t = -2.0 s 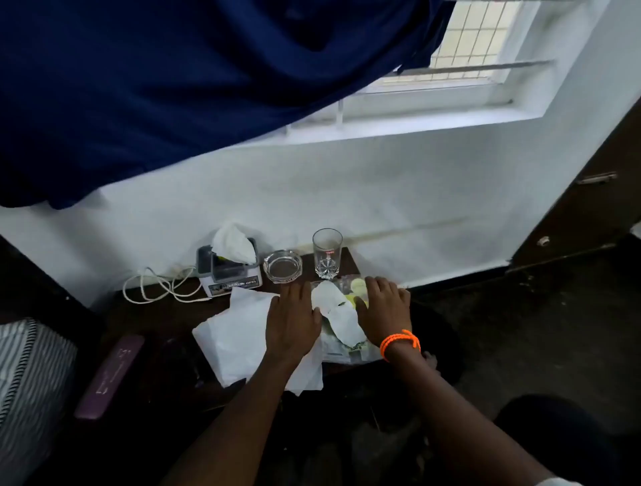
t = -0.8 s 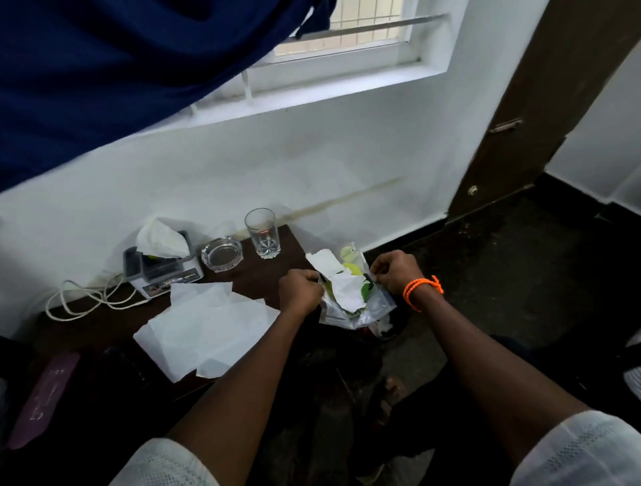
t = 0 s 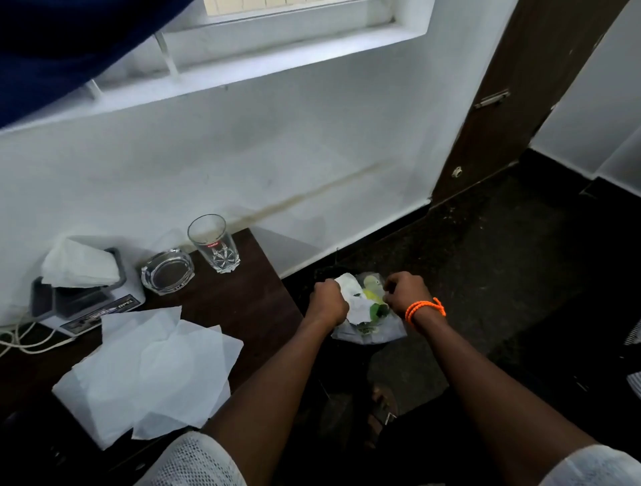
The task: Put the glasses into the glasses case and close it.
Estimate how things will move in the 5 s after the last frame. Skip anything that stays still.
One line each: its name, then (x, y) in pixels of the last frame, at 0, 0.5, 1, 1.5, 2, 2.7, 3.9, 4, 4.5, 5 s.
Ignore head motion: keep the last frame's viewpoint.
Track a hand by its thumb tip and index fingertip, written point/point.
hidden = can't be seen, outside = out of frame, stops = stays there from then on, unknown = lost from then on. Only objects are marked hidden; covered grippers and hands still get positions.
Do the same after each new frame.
clear plastic bag with paper and green scraps: (366, 309) (345, 333) (345, 333) hidden hidden hidden hidden hidden hidden hidden
left hand: (338, 301)/(334, 300) (309, 292)/(310, 293) (179, 327)/(179, 319) outside outside outside unknown
right hand: (386, 300)/(383, 294) (344, 295)/(342, 292) (207, 313)/(211, 312) (23, 404)/(22, 407) outside outside unknown

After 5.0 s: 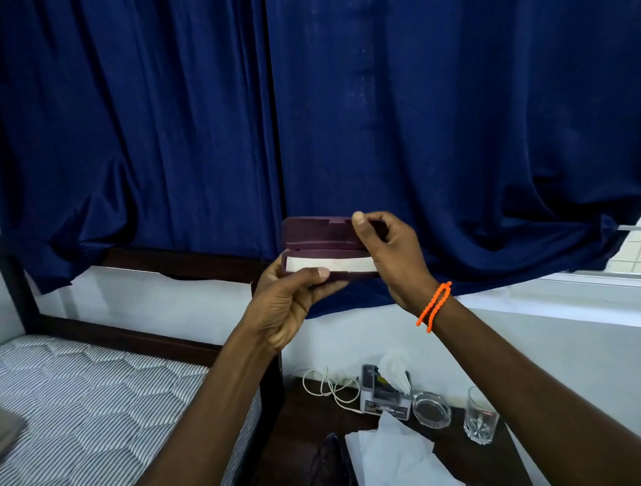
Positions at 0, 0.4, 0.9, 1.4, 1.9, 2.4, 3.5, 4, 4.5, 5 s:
purple glasses case: (332, 248) (331, 276) (310, 316) (306, 370) (296, 376) (296, 383) (290, 340) (318, 325) (326, 324) (328, 324)
blue-framed glasses: (330, 461) (330, 461) (330, 461) (330, 461) (330, 461) (319, 465) (319, 371) (322, 340) (326, 337) (327, 342)
left hand: (329, 277)/(325, 249) (308, 257)/(331, 267) (272, 304)/(297, 310) (270, 360)/(293, 362) (261, 369)/(283, 371) (261, 374)/(284, 377) (257, 331)/(283, 336) (291, 314)/(321, 323) (297, 309)/(326, 321) (300, 311)/(327, 322)
right hand: (356, 214)/(353, 226) (362, 243)/(359, 266) (354, 289)/(345, 308) (356, 428)/(341, 428) (342, 441)/(312, 441) (326, 454)/(317, 451) (337, 380)/(322, 349) (338, 347)/(330, 322) (341, 342)/(337, 321) (341, 342)/(340, 327)

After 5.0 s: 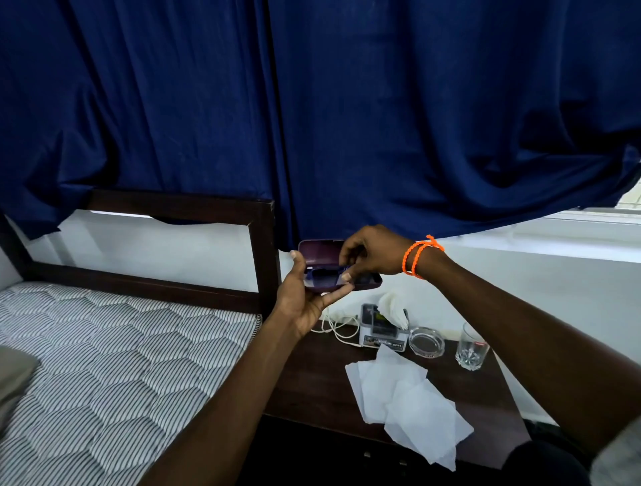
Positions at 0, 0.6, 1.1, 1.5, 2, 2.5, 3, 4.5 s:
left hand: (302, 250)/(330, 262) (296, 247)/(322, 256) (287, 249)/(321, 257) (318, 253)/(323, 261) (304, 241)/(323, 259) (329, 263)/(325, 260) (302, 247)/(324, 256) (296, 246)/(328, 261)
right hand: (344, 280)/(344, 266) (356, 229)/(367, 240) (369, 234)/(352, 256) (351, 259)/(356, 262) (344, 272)/(346, 254) (351, 239)/(346, 249) (355, 228)/(355, 246) (335, 280)/(340, 275)

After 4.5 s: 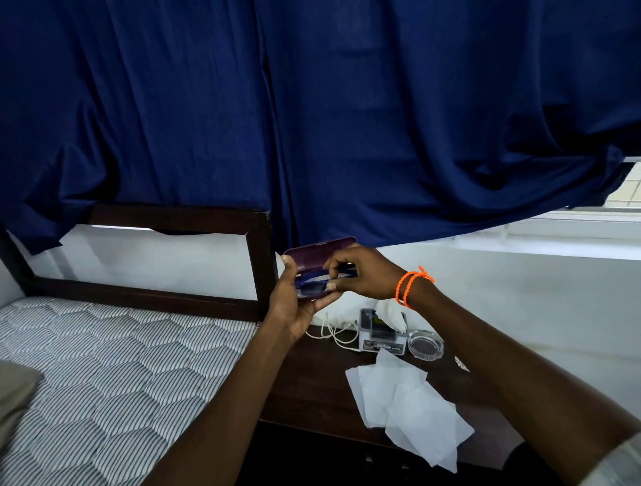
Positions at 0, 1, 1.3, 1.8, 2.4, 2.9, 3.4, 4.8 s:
purple glasses case: (322, 264) (318, 265) (318, 266) (317, 263) (316, 269) (323, 279) (324, 281) (310, 341)
left hand: (292, 254)/(324, 268) (290, 253)/(320, 266) (289, 252)/(317, 263) (282, 252)/(308, 261) (269, 256)/(306, 261) (307, 267)/(311, 270) (313, 280)/(306, 271) (318, 356)/(294, 346)
right hand: (330, 285)/(335, 281) (328, 279)/(325, 271) (329, 269)/(324, 270) (350, 245)/(356, 250) (360, 275)/(345, 262) (350, 256)/(346, 266) (339, 271)/(344, 272) (329, 341)/(329, 332)

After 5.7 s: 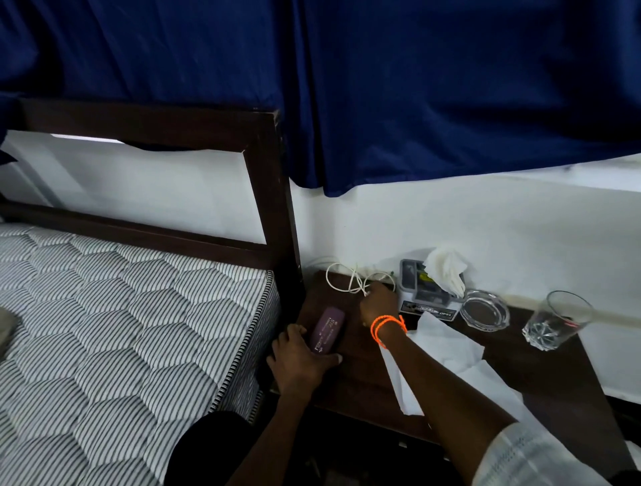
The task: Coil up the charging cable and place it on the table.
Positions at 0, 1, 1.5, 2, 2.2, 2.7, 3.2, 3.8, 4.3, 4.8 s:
purple glasses case: (327, 331) (323, 347) stops
white charging cable: (355, 280) (375, 244) (469, 56) outside outside outside hidden hidden hidden hidden
left hand: (343, 356)/(305, 333) (333, 285)/(306, 261) (384, 121)/(369, 146) (528, 15)/(495, 39) outside outside outside outside outside outside
right hand: (371, 301)/(369, 297) (393, 235)/(382, 232) (461, 97)/(455, 99) outside outside outside outside outside outside outside

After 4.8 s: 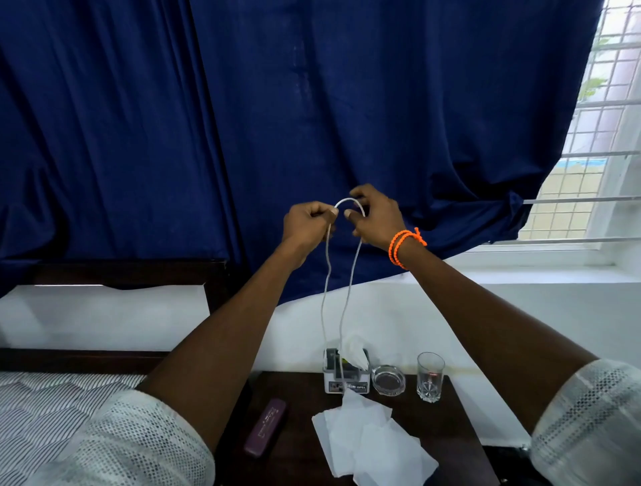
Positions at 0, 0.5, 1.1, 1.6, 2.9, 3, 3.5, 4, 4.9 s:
white charging cable: (350, 199) (345, 208) (345, 217) (353, 253) (368, 264) (371, 265) (359, 281) (331, 243) (332, 235)
left hand: (334, 212)/(338, 215) (333, 214)/(339, 220) (333, 213)/(340, 219) (331, 213)/(338, 223) (328, 215)/(346, 230) (337, 217)/(356, 232) (345, 203)/(349, 193) (316, 228)/(317, 206) (339, 250)/(356, 234)
right hand: (351, 211)/(352, 199) (356, 216)/(351, 215) (347, 223)/(345, 217) (355, 224)/(351, 217) (356, 199)/(357, 212) (359, 197)/(361, 211) (344, 239)/(347, 251) (342, 255)/(341, 253) (346, 211)/(337, 210)

